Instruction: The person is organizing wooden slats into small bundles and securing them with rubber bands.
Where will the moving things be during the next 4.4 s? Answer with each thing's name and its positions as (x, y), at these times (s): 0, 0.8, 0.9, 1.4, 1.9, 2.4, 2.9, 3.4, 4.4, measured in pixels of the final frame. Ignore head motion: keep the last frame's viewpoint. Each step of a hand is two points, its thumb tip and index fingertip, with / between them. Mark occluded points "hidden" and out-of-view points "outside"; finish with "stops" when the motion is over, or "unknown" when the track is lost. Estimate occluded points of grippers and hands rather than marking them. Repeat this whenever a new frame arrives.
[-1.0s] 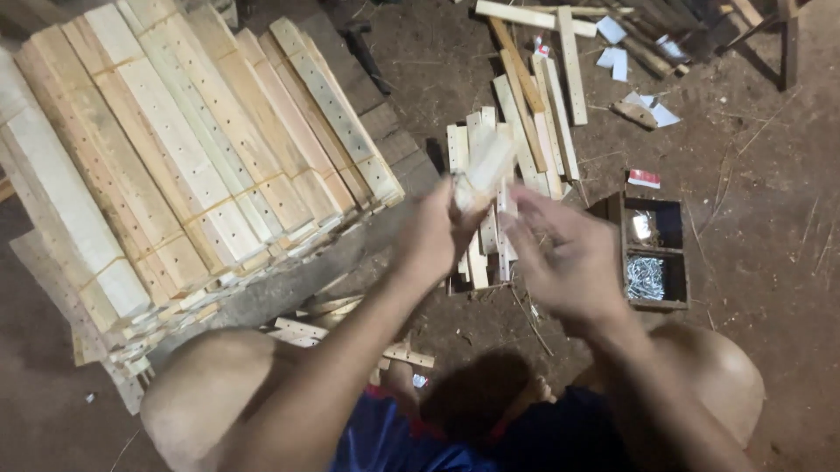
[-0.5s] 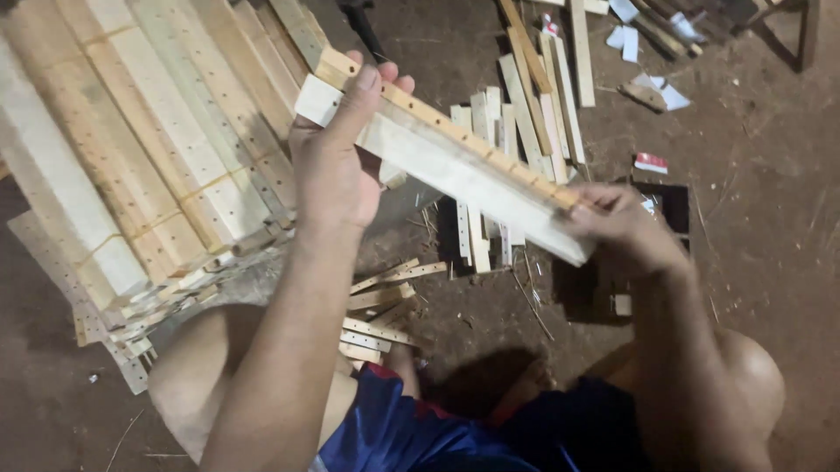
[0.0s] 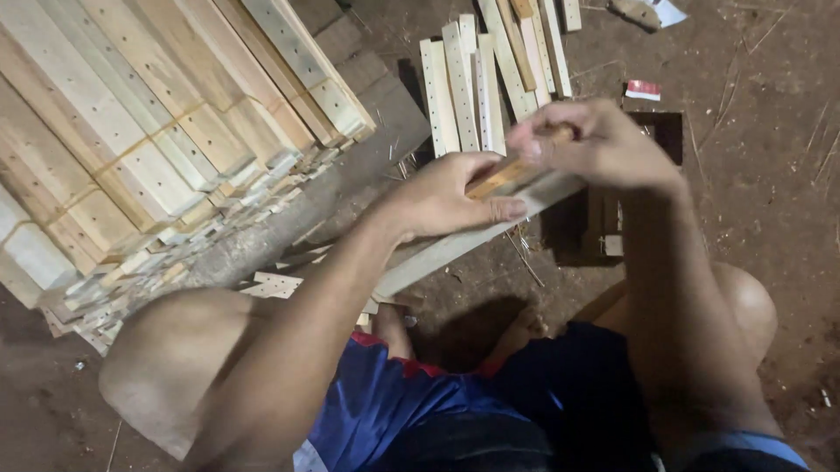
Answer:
bundle of wooden slats: (472, 220) (400, 151) (397, 150) (457, 165) (430, 167) (425, 167) (415, 161) (412, 166) (454, 208)
yellow rubber band: hidden (506, 218) (504, 216) (507, 143) (485, 160) (473, 158) (482, 129) (455, 175) hidden
left hand: (518, 216)/(509, 185) (434, 128)/(427, 122) (433, 128)/(423, 120) (491, 173)/(479, 139) (469, 184)/(455, 155) (464, 165)/(450, 153) (442, 160)/(439, 145) (445, 160)/(434, 154) (488, 222)/(484, 207)
right hand: (520, 152)/(520, 149) (497, 233)/(511, 229) (503, 225)/(506, 224) (511, 151)/(518, 155) (490, 169)/(490, 168) (487, 167)/(477, 156) (542, 91)/(505, 92) (468, 168)/(461, 156) (529, 98)/(546, 140)

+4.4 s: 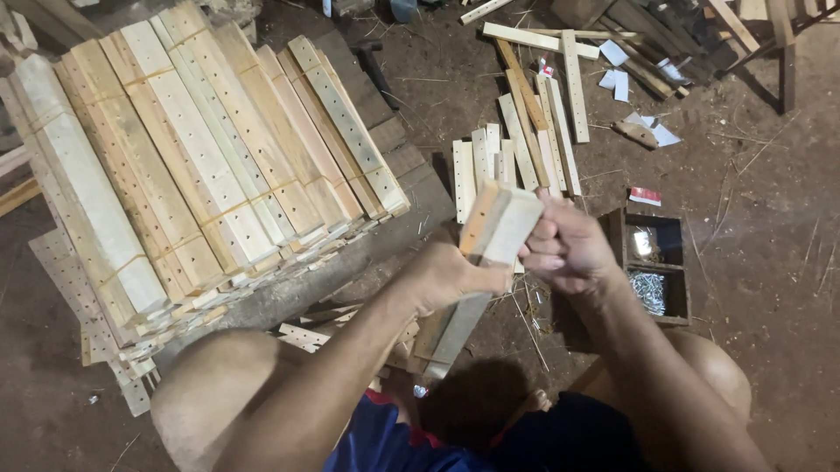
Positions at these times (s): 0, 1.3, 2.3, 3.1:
bundle of wooden slats: (475, 269) (430, 278) (385, 202) (396, 176)
yellow rubber band: hidden hidden (500, 266) (438, 240)
left hand: (505, 281)/(502, 269) (495, 238)/(483, 255) (211, 111)/(265, 91) (415, 166)/(386, 158)
right hand: (539, 185)/(553, 218) (509, 222)/(515, 250) (610, 205)/(523, 184) (430, 280)/(441, 237)

